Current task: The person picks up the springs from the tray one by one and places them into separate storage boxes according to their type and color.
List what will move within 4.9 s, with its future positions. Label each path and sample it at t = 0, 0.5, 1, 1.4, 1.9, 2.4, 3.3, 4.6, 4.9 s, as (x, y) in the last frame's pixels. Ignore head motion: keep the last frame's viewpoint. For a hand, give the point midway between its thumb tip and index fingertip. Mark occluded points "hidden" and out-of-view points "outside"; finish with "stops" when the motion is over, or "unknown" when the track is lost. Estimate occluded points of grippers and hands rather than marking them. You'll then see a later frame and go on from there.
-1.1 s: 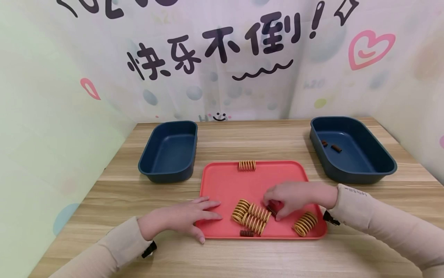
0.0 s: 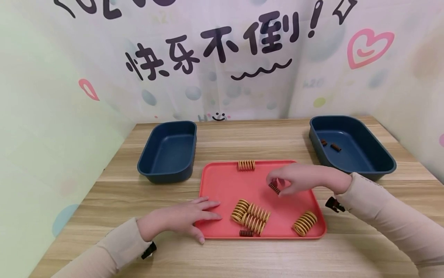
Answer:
small brown spring: (275, 188) (284, 168) (298, 144) (310, 127) (322, 116) (331, 112) (334, 123) (329, 139) (325, 140)
right hand: (273, 192) (281, 172) (296, 147) (308, 131) (320, 119) (329, 113) (330, 126) (329, 140) (330, 132)

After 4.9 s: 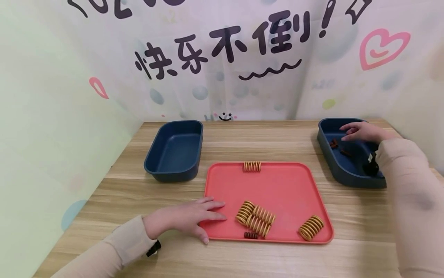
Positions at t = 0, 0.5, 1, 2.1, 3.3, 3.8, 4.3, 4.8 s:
right hand: (340, 134) (341, 109) (297, 133) (250, 209) (249, 234) (249, 236) (250, 235) (246, 230)

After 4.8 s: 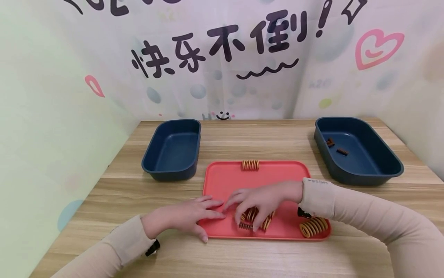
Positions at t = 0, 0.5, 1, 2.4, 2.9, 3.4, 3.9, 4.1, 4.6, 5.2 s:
small brown spring: (246, 225) (245, 211) (252, 197) (299, 139) (317, 122) (331, 114) (342, 119) (342, 124) (342, 135) (340, 143)
right hand: (245, 228) (245, 213) (252, 199) (297, 141) (315, 125) (327, 115) (340, 121) (339, 125) (338, 136) (337, 145)

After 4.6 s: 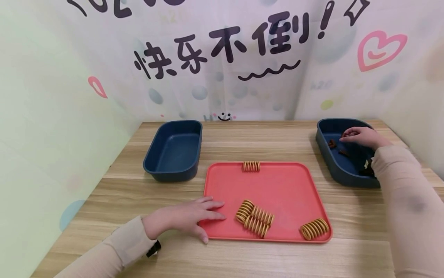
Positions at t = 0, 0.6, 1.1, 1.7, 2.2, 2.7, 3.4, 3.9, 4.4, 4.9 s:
small brown spring: (344, 137) (342, 145) stops
right hand: (341, 138) (339, 146) (340, 147) (344, 144) (344, 115) (311, 121) (266, 178) (263, 195) (274, 191) (294, 203)

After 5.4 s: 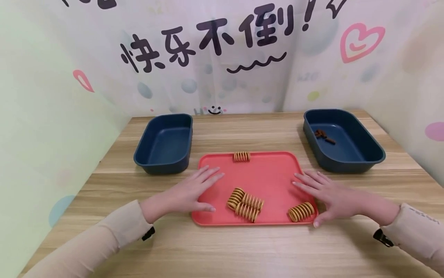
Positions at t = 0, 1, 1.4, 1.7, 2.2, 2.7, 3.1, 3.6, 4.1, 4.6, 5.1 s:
large yellow spring: (235, 198) (235, 198) (235, 198) (235, 198) (236, 199) (230, 195) (223, 187) (208, 164) (190, 132) (180, 116) (175, 113)
left hand: (219, 191) (229, 196) (234, 199) (237, 201) (237, 199) (232, 198) (224, 189) (211, 167) (193, 134) (182, 117) (177, 114)

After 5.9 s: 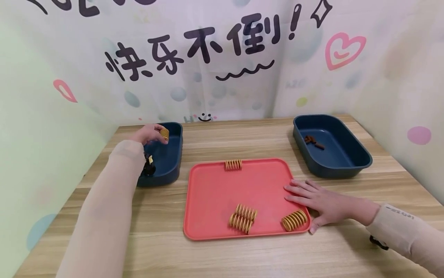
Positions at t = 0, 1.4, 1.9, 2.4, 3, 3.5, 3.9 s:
large yellow spring: (164, 134) (166, 142) (166, 148) stops
left hand: (166, 136) (167, 144) (168, 150) (168, 148) (179, 119) (217, 150) (238, 185)

